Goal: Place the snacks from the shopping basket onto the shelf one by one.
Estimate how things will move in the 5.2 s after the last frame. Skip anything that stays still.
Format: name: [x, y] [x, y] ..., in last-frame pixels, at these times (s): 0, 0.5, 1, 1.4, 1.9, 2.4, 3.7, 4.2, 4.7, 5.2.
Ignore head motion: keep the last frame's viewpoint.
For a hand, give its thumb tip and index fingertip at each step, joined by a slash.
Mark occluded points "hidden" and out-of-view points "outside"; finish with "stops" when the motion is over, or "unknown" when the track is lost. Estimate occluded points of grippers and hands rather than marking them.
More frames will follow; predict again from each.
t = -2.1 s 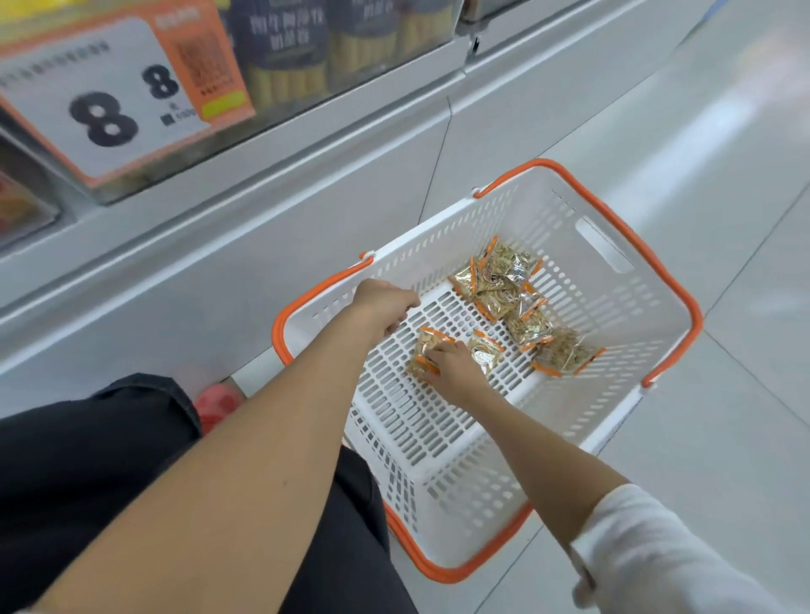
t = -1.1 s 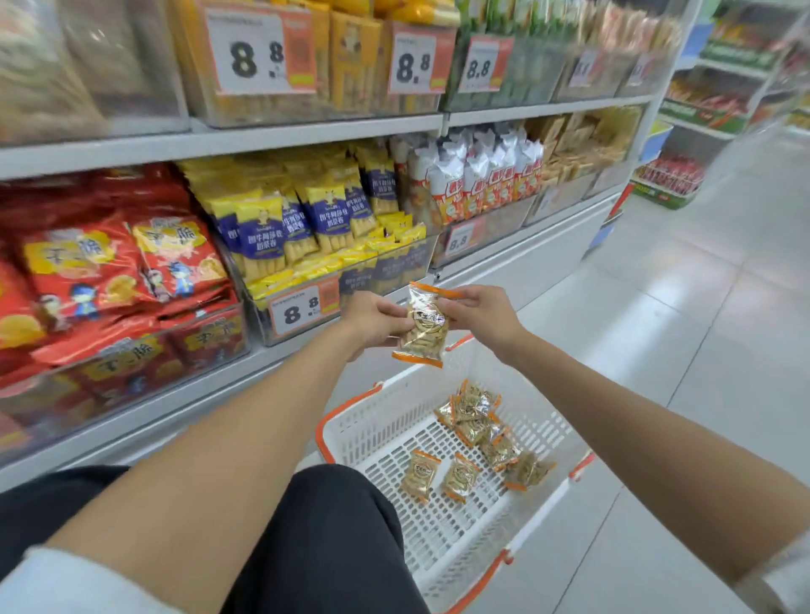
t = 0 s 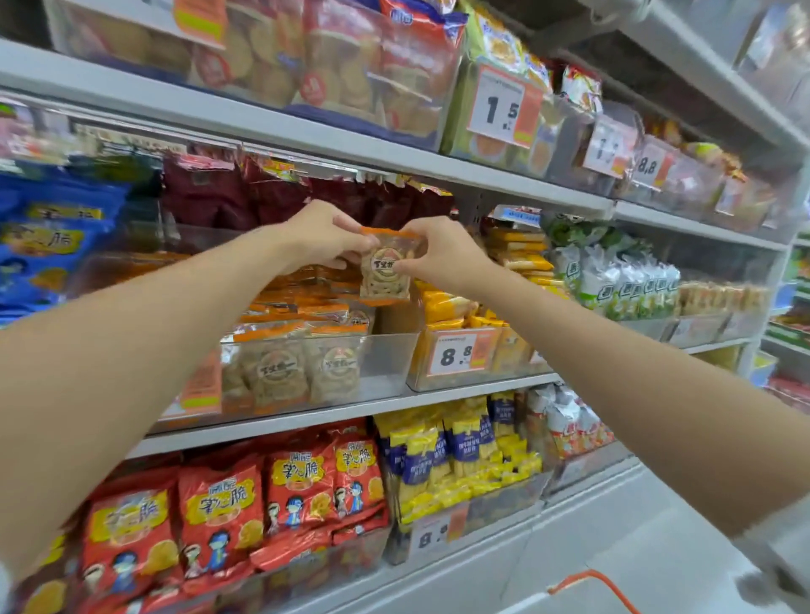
small clear snack packet with orange edges: [386, 266] [358, 311] [356, 309] [360, 310] [361, 312] hidden hidden hidden hidden hidden
small clear snack packet with orange edges: outside outside outside outside outside outside outside outside outside [560, 571]
left hand: [379, 244]/[379, 248] [357, 302]/[350, 299] [347, 298]/[345, 298] [344, 296]/[347, 299] [342, 290]/[346, 293] [401, 320]/[395, 314] outside outside outside [544, 527]/[547, 536]
right hand: [393, 268]/[401, 257] [367, 318]/[383, 298] [368, 326]/[377, 299] [367, 323]/[376, 302] [361, 295]/[359, 278] [433, 311]/[424, 305] outside outside outside [558, 555]/[565, 560]

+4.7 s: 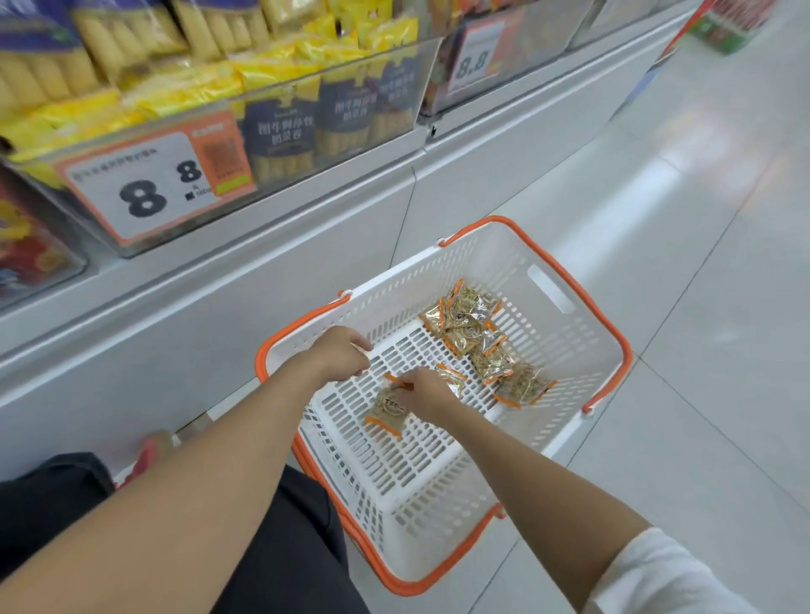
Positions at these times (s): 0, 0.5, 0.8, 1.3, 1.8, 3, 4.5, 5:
small clear snack packet with orange edges: [389, 408] [405, 185] outside hidden hidden hidden hidden hidden
small clear snack packet with orange edges: [449, 380] [449, 380] [449, 380] hidden hidden hidden [441, 391] [419, 370]
left hand: [366, 363]/[371, 353] [391, 121]/[391, 130] unknown
right hand: [405, 393]/[412, 408] [418, 167]/[434, 177] outside unknown

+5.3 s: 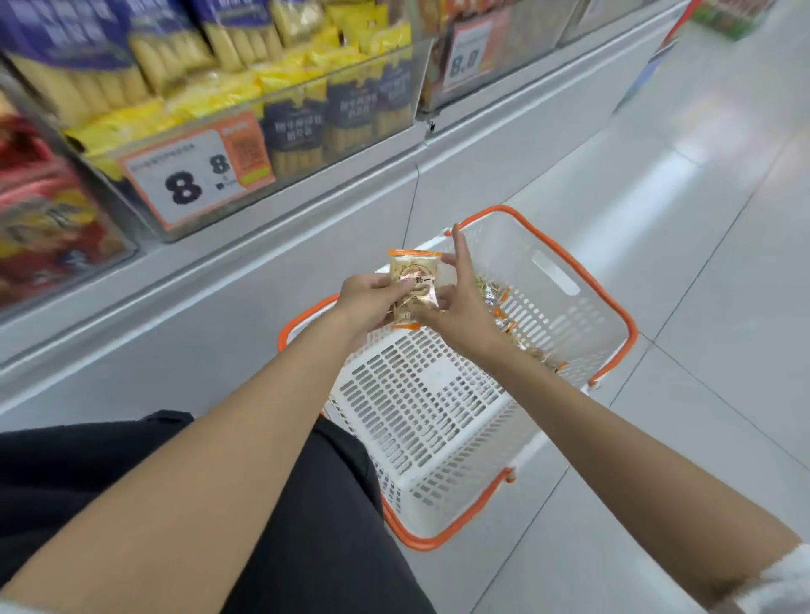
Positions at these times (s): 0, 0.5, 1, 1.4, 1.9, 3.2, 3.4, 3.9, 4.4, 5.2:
small clear snack packet with orange edges: [413, 287] [364, 99] hidden hidden hidden hidden hidden hidden hidden hidden
left hand: [412, 283]/[413, 286] [362, 107]/[357, 96] unknown
right hand: [412, 311]/[452, 229] [398, 199]/[402, 187] unknown

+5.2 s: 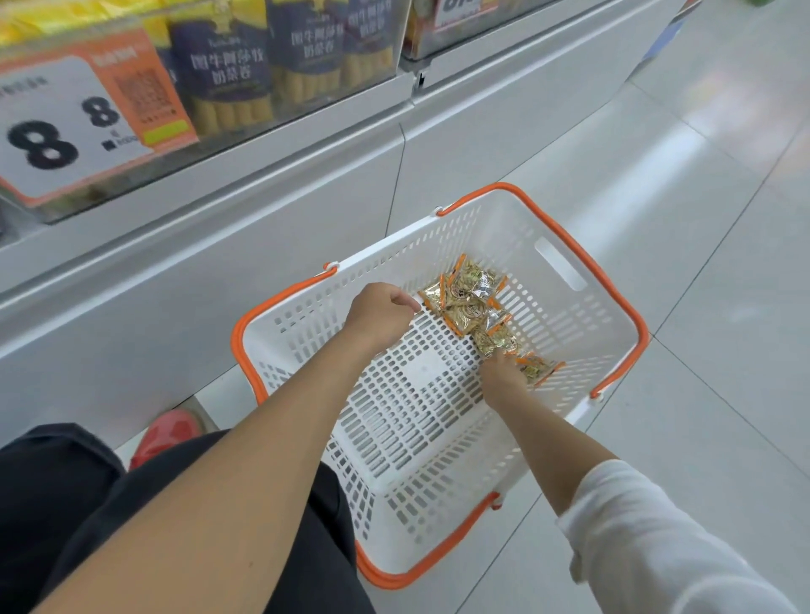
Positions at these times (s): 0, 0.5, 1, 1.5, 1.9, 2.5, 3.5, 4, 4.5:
small clear snack packet with orange edges: [521, 367] [442, 297] [385, 96] hidden hidden hidden hidden hidden hidden
left hand: [398, 313]/[422, 313] [420, 320]/[405, 301] [316, 123]/[329, 104] unknown
right hand: [499, 388]/[494, 371] [450, 289]/[445, 293] [438, 159]/[457, 144] unknown

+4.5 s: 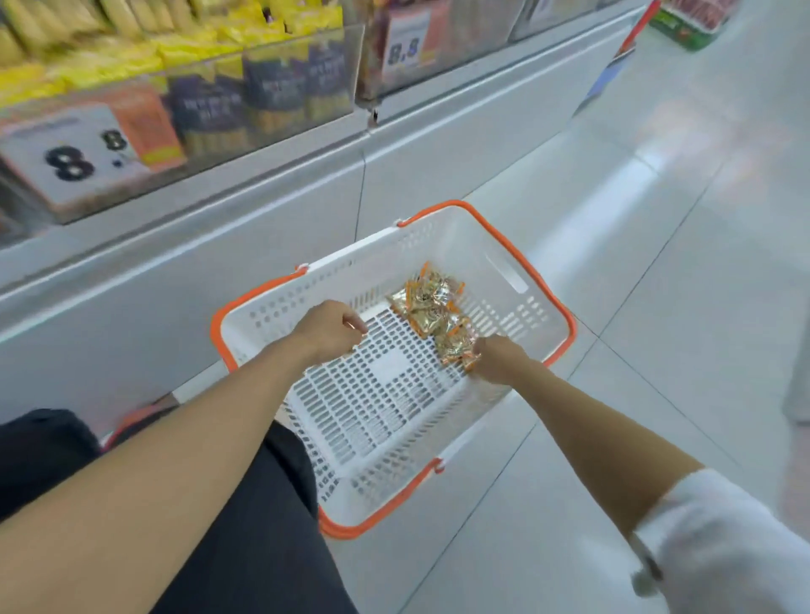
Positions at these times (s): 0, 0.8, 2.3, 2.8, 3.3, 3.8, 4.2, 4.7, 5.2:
small clear snack packet with orange edges: [483, 368] [481, 367] [285, 115] hidden hidden hidden hidden hidden hidden
left hand: [357, 339]/[366, 340] [362, 320]/[372, 321] [266, 148]/[260, 122] unknown
right hand: [483, 367]/[480, 359] [466, 391]/[461, 377] [318, 78]/[307, 106] unknown

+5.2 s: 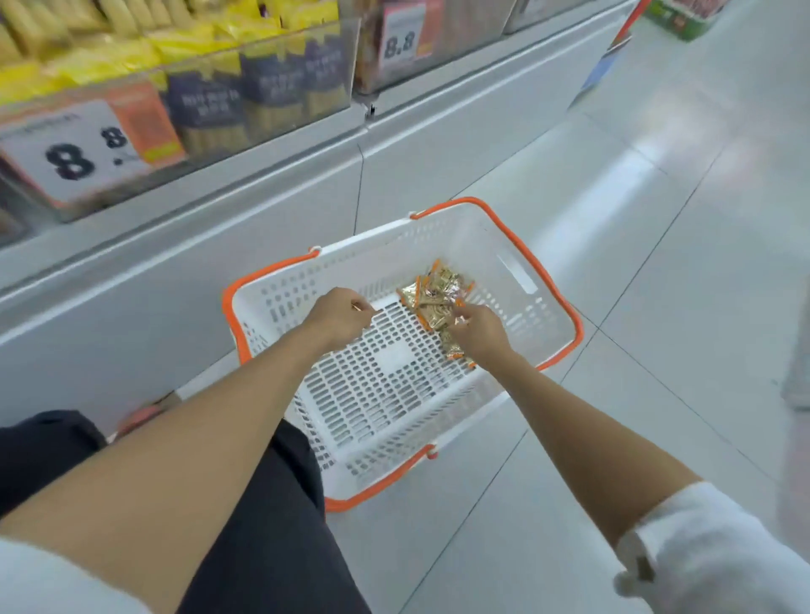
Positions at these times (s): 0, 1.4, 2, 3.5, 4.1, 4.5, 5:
small clear snack packet with orange edges: hidden [398, 288] [353, 227] hidden hidden hidden hidden
left hand: [368, 315]/[370, 324] [345, 292]/[345, 288] [325, 183]/[327, 183] unknown
right hand: [453, 328]/[452, 315] [405, 296]/[397, 288] [346, 247]/[337, 231] unknown

